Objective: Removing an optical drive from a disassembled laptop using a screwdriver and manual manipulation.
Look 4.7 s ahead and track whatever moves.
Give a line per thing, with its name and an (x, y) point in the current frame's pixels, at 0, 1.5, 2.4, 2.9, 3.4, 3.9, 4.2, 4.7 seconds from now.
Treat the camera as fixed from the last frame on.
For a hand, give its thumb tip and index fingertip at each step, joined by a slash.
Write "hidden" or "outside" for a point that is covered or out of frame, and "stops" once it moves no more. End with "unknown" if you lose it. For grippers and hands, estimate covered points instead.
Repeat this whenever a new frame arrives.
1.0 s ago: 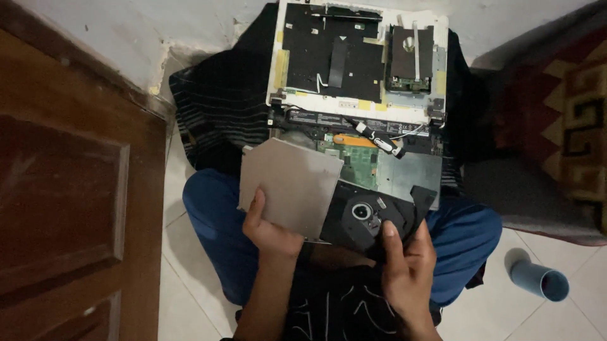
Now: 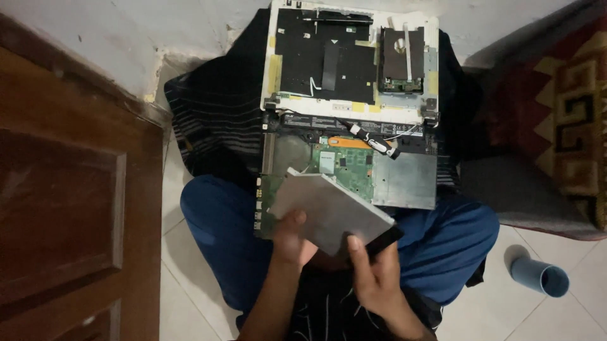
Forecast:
silver laptop optical drive: (334, 214) (306, 211) (297, 217) (301, 213) (298, 210) (342, 198) (347, 213) (372, 157)
left hand: (304, 214)/(320, 193) (268, 196)/(304, 159) (268, 206)/(276, 175) (266, 199)/(293, 165) (261, 196)/(284, 169) (301, 188)/(300, 178) (307, 202)/(307, 196) (211, 164)/(216, 159)
right hand: (356, 243)/(368, 216) (313, 265)/(312, 232) (319, 257)/(312, 225) (315, 256)/(320, 225) (319, 248)/(317, 221) (367, 218)/(364, 199) (372, 217)/(372, 203) (401, 137)/(397, 156)

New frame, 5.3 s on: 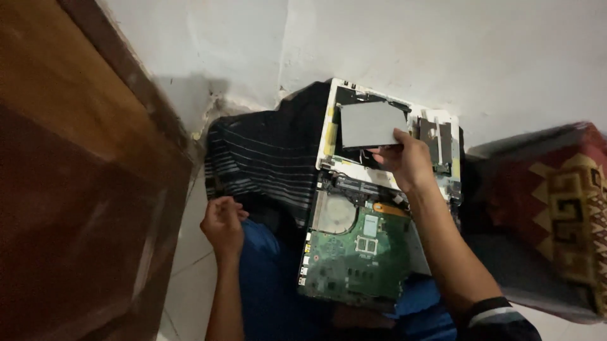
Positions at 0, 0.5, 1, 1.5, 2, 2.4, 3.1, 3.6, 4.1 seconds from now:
silver laptop optical drive: (374, 125) (410, 128) (408, 133) (396, 144) (390, 147) (385, 142) (382, 136) (377, 141) (377, 141)
right hand: (397, 130)/(388, 142) (435, 138)/(427, 146) (431, 143)/(423, 147) (420, 156)/(411, 155) (406, 161)/(416, 159) (406, 154)/(415, 155) (407, 150)/(405, 153) (410, 141)/(410, 138) (395, 116)/(389, 105)

